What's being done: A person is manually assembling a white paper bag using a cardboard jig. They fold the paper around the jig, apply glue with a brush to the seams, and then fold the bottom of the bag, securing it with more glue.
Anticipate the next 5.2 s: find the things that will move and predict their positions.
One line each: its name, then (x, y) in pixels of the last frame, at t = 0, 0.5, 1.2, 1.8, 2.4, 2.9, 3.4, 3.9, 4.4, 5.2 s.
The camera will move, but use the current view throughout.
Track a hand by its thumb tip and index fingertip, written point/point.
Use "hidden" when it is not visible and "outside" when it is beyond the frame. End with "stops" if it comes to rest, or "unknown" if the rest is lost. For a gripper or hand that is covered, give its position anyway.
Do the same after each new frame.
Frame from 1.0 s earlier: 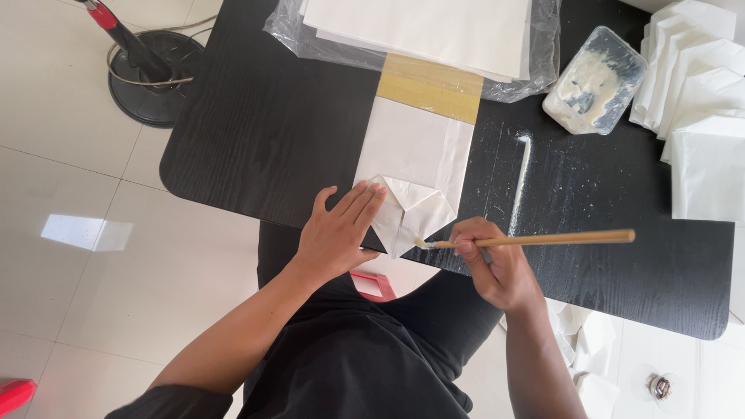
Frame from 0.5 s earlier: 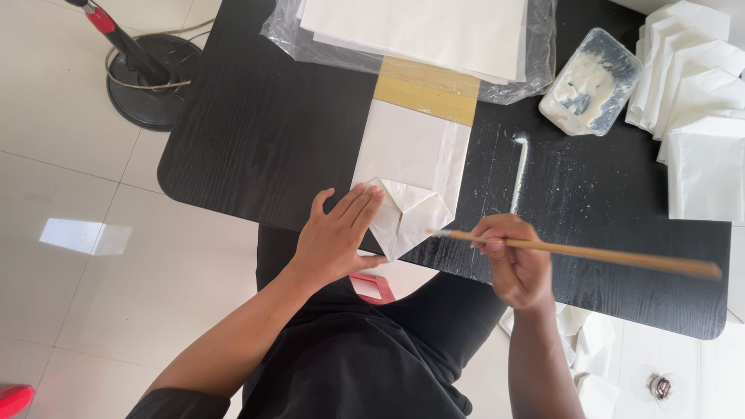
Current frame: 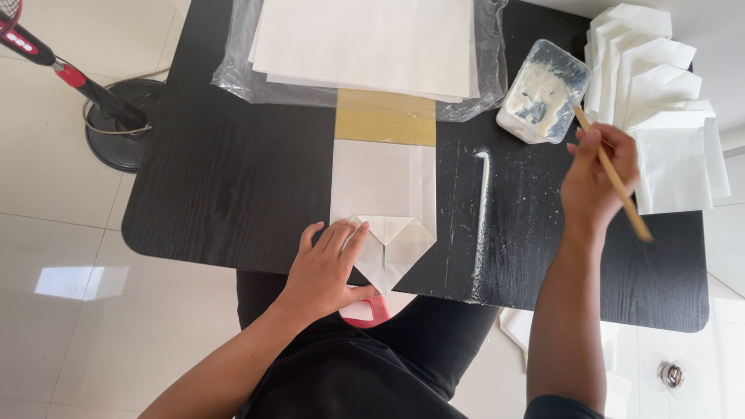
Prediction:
wooden glue brush: (610, 170) (559, 138) (544, 143) stops
white paper bag: (384, 204) (390, 198) (386, 196) (386, 195) (369, 246) (369, 266) (369, 268) (372, 265) (373, 261) (363, 282)
yellow cardboard jig: (385, 120) (385, 120) (385, 120) (385, 120) (382, 151) (384, 161) (391, 163) (398, 156) (377, 189) (384, 205)
left hand: (374, 290)/(366, 227) (379, 272)/(377, 213) (391, 256)/(380, 202) (386, 237)/(382, 228) (372, 295)/(346, 299) (379, 305)/(375, 244) (385, 316)/(377, 246) (388, 313)/(377, 244) (366, 287)/(352, 287) (421, 170)/(403, 132)
right hand: (595, 128)/(596, 126) (533, 128)/(558, 114) (409, 265)/(418, 206) (392, 247)/(398, 229) (374, 306)/(374, 304) (407, 183)/(444, 158) (427, 163)/(454, 158) (450, 151)/(448, 153) (471, 197)/(433, 205) (397, 271)/(415, 236)

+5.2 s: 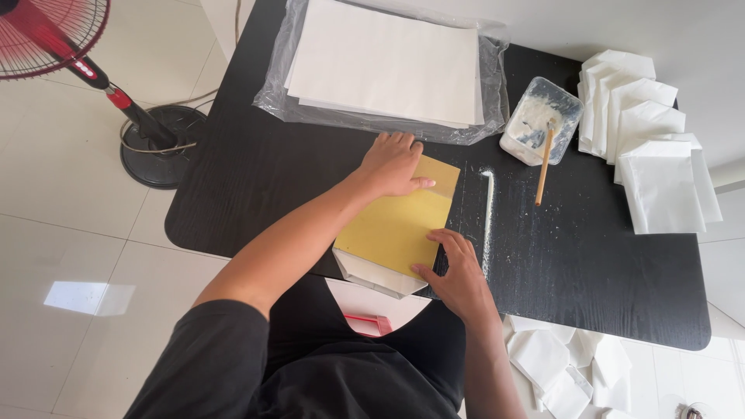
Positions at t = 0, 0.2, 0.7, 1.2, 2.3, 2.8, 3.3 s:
white paper bag: (380, 279) (379, 283) (413, 242) (438, 223) (470, 235) (556, 288) (700, 236)
yellow cardboard jig: (398, 218) (393, 214) (381, 176) (383, 168) (398, 166) (367, 179) (373, 230)
left hand: (434, 182)/(418, 149) (440, 181)/(413, 144) (377, 92)/(347, 113) (330, 94)/(317, 129) (347, 89)/(324, 123) (340, 98)/(316, 135) (406, 161)/(373, 170)
right hand: (411, 269)/(428, 240) (412, 270)/(431, 240) (423, 256)/(451, 246) (436, 234)/(438, 234) (478, 255)/(483, 254) (607, 318)/(618, 320) (728, 213)/(727, 209)

